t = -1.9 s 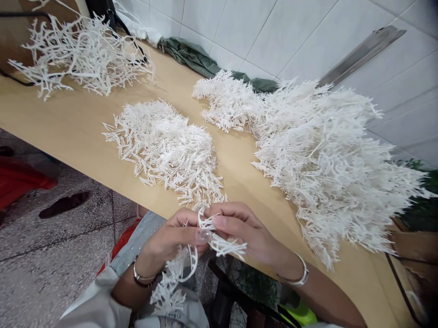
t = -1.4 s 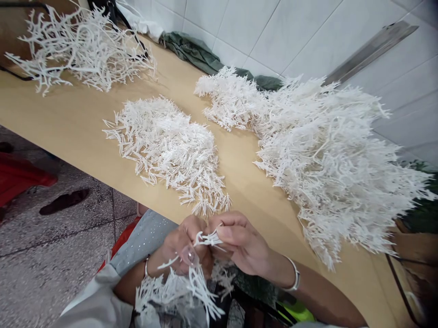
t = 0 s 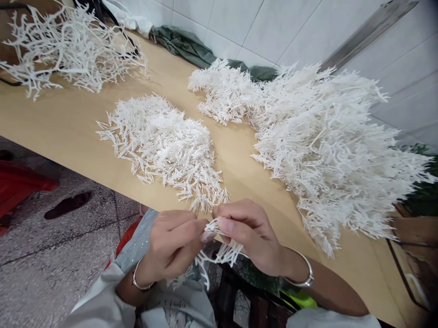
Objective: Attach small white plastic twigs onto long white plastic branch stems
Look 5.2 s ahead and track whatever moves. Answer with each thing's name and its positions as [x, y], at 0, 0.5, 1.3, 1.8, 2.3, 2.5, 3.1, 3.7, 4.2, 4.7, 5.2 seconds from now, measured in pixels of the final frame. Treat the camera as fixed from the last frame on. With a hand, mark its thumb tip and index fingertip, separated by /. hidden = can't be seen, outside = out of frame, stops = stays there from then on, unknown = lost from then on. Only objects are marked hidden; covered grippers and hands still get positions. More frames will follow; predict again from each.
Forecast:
long white plastic branch stem: [200, 260] [189, 261] [172, 273] [150, 270] [165, 258] [167, 257] [177, 267] [181, 252] [179, 255] [150, 264] [166, 232]
small white plastic twig: [213, 226] [205, 208] [199, 223] hidden hidden hidden hidden hidden hidden hidden hidden
small white plastic twig: hidden hidden hidden hidden [213, 178] [218, 198] [199, 211] [202, 199] [205, 207] hidden hidden
left hand: [204, 233]/[211, 242] [202, 227]/[201, 221] [199, 223]/[189, 237] [173, 209]/[169, 226] [179, 193]/[182, 218] [189, 194]/[187, 222] [207, 219]/[205, 223] [196, 202]/[188, 221] [201, 206]/[188, 237] [137, 258]/[139, 287] [198, 186]/[181, 203]
right hand: [215, 219]/[238, 246] [208, 213]/[217, 231] [201, 223]/[218, 245] [212, 206]/[227, 232] [210, 179]/[210, 176] [201, 199]/[201, 194] [203, 209]/[208, 218] [201, 205]/[210, 213] [208, 208]/[223, 225] [276, 164]/[282, 191] [183, 115]/[200, 138]

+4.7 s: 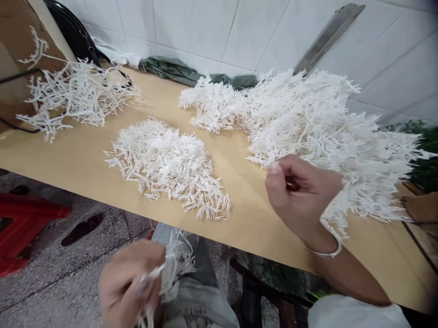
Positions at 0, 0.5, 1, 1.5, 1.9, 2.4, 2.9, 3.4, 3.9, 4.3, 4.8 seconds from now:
long white plastic branch stem: [166, 269] [177, 242] [175, 243] [173, 244] [171, 245] [206, 252] [213, 238] [201, 239] [201, 244] [201, 242] [199, 247]
left hand: [155, 263]/[160, 290] [200, 195]/[187, 212] [184, 188]/[180, 209] [165, 190]/[183, 212] [157, 185]/[179, 199] [159, 191]/[197, 193] [198, 223]/[197, 223] [196, 214]/[192, 200] [196, 218]/[195, 190] [190, 225]/[191, 217] [193, 221]/[192, 221]
right hand: [260, 168]/[269, 191] [177, 139]/[193, 156] [67, 75]/[77, 86] [90, 154]/[118, 164] [184, 246]/[194, 232] [225, 257]/[217, 263] [239, 222]/[233, 240] [212, 245]/[211, 245] [216, 249]/[213, 248] [224, 242]/[218, 248] [211, 299]/[209, 260]

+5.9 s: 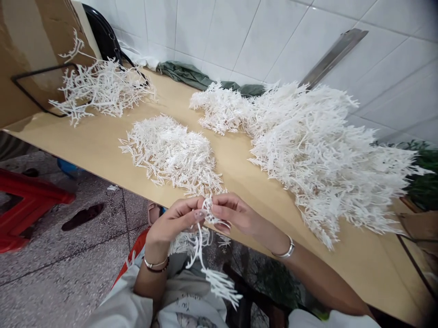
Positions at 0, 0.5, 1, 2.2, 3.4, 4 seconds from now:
long white plastic branch stem: [202, 241] [209, 226] [205, 222] [206, 222] [193, 247] [200, 225]
small white plastic twig: hidden hidden hidden [215, 180] [213, 243] hidden
left hand: [203, 210]/[198, 219] [203, 199]/[195, 215] [199, 193]/[191, 208] [196, 189]/[196, 205] [187, 210]/[182, 225] [198, 192]/[195, 205]
right hand: [210, 210]/[217, 222] [208, 199]/[208, 199] [202, 197]/[205, 204] [214, 181]/[230, 193] [217, 236]/[223, 244] [214, 188]/[217, 195]

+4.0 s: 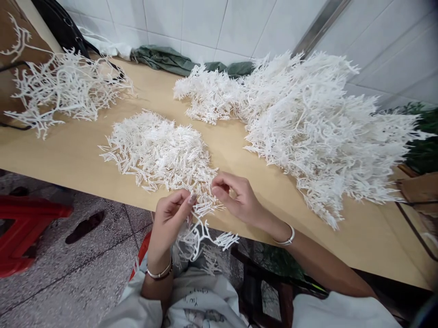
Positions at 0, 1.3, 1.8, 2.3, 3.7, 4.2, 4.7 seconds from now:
long white plastic branch stem: [201, 233] [207, 254] [197, 247] [209, 238] [206, 238] [208, 242] hidden
small white plastic twig: hidden [220, 228] [219, 207] hidden hidden hidden hidden
small white plastic twig: hidden hidden hidden [212, 175] [220, 223] [214, 220] [223, 239]
left hand: [193, 196]/[192, 211] [206, 224]/[206, 226] [188, 212]/[182, 225] [194, 203]/[204, 217] [212, 230]/[207, 221] [219, 225]/[231, 245] unknown
right hand: [210, 190]/[214, 195] [218, 218]/[231, 230] [215, 198]/[226, 213] [210, 178]/[227, 187] [222, 221]/[218, 227] [212, 218]/[229, 231] [215, 227]/[234, 237]

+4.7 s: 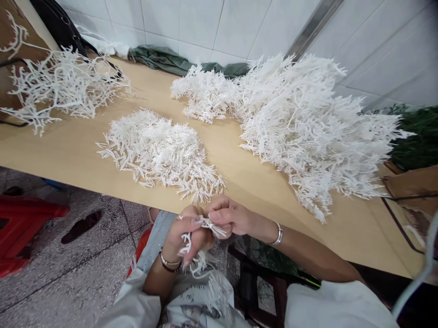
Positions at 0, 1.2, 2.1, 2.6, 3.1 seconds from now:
long white plastic branch stem: hidden [204, 256] [202, 240] [197, 259] [203, 274]
small white plastic twig: [216, 229] [224, 217] hidden hidden hidden
small white plastic twig: hidden hidden [207, 174] [199, 203] [209, 221]
right hand: [209, 217]/[227, 228] [214, 210]/[232, 225] [206, 178]/[223, 187] [199, 208]/[207, 215] [211, 218]/[228, 231]

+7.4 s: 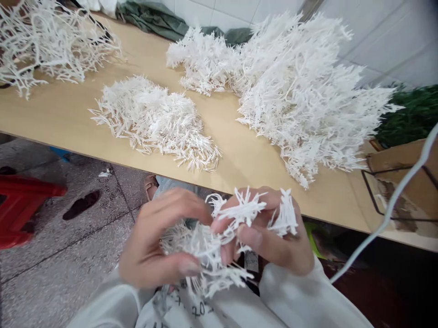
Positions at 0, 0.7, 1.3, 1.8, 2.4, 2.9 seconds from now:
long white plastic branch stem: [219, 239] [208, 205] [200, 192] [199, 191] [205, 188] [207, 190]
right hand: [232, 228]/[218, 241] [240, 166]/[198, 167] [214, 162]/[197, 150] [219, 152]/[196, 138] [209, 153]/[194, 138] [214, 145]/[213, 152]

